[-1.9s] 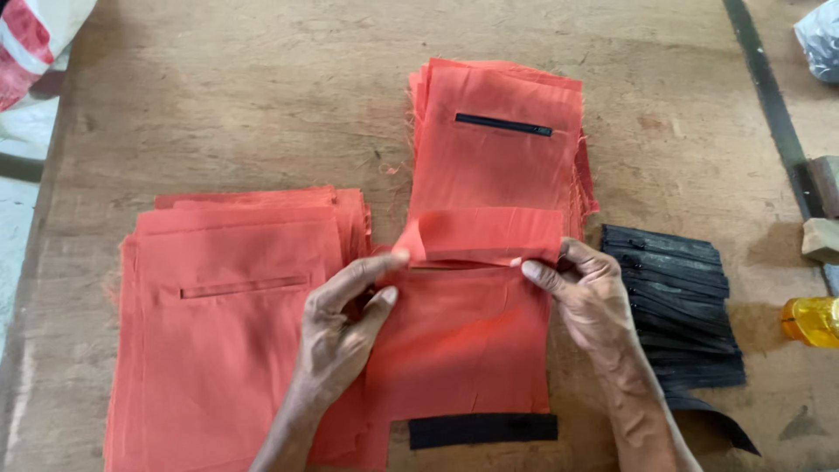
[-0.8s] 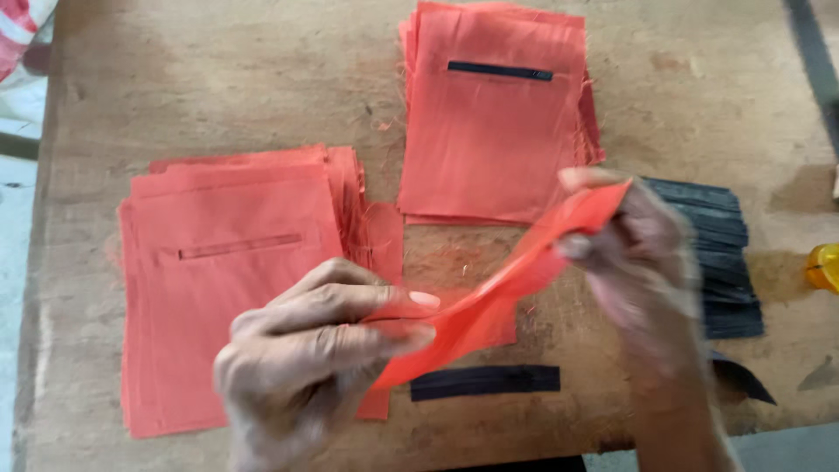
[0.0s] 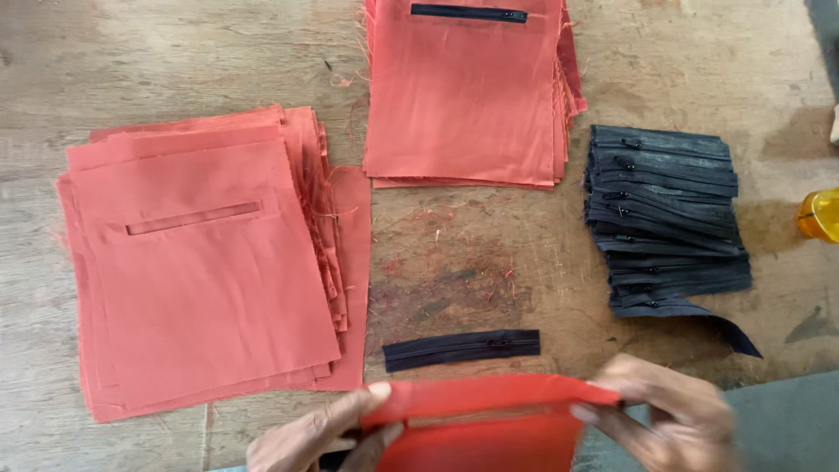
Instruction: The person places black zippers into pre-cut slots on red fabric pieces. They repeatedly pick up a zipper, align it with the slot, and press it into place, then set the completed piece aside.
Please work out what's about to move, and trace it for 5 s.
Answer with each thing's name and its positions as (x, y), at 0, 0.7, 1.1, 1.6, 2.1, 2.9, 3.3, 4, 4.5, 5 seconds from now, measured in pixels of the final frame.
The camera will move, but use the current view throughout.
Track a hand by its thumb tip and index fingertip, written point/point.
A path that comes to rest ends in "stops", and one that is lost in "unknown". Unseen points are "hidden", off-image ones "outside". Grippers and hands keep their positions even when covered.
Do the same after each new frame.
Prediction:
red fabric piece with slot: (482, 439) (466, 425) (465, 426) (466, 427) (469, 426) (478, 421) (471, 418) (468, 410) (469, 401) (469, 389)
left hand: (379, 405)/(368, 380) (378, 404)/(367, 393) (362, 401)/(363, 393) (361, 407)/(363, 395) (368, 402)/(366, 391) (389, 390)/(381, 368) (389, 392)/(368, 357) (378, 380)/(351, 345) (379, 375)/(353, 341) (386, 363)/(369, 354)
right hand: (585, 406)/(596, 391) (553, 378)/(555, 362) (549, 375)/(555, 358) (554, 381)/(553, 362) (556, 379)/(557, 359) (566, 364)/(571, 350) (558, 370)/(564, 356) (557, 356)/(563, 340) (552, 349)/(562, 332) (547, 344)/(564, 335)

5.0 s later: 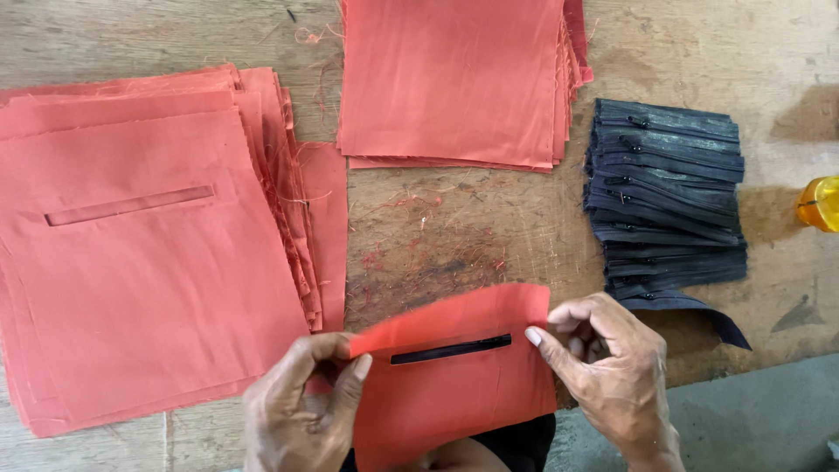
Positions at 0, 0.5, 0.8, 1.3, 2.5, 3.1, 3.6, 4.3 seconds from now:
left hand: (367, 356)/(348, 346) (375, 347)/(338, 315) (377, 346)/(341, 314) (379, 346)/(345, 313) (390, 352)/(343, 296) (391, 351)/(347, 299) (392, 357)/(406, 338) (421, 356)/(425, 338)
right hand: (534, 332)/(552, 323) (534, 331)/(555, 325) (522, 344)/(525, 333) (481, 351)/(477, 332) (467, 350)/(457, 333) (468, 351)/(456, 331) (466, 351)/(456, 335) (509, 341)/(497, 318)

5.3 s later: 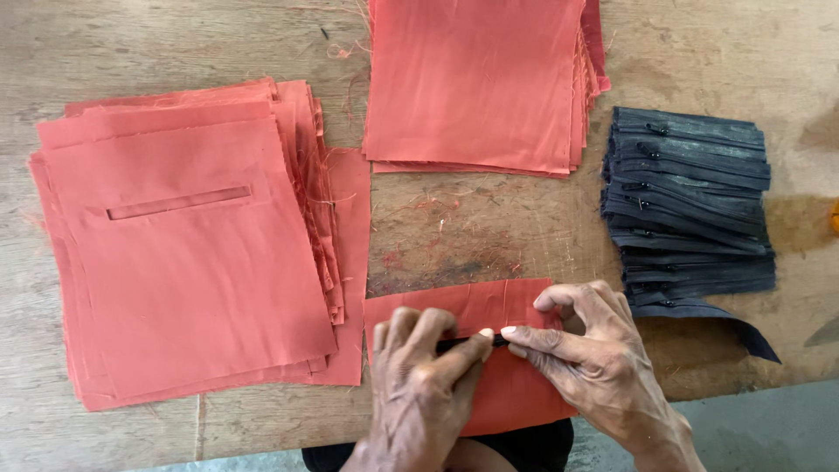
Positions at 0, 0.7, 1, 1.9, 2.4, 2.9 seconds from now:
black zipper: (464, 342) (464, 342) (464, 342) (476, 337) (484, 342) hidden
left hand: (483, 357)/(490, 335) (388, 362)/(382, 344) (466, 361)/(476, 334) (451, 327)/(445, 297) (468, 334)/(463, 315) (483, 335)/(496, 321)
right hand: (517, 351)/(509, 328) (552, 350)/(544, 324) (525, 351)/(512, 331) (544, 342)/(543, 315) (531, 353)/(527, 302) (513, 329)/(506, 312)

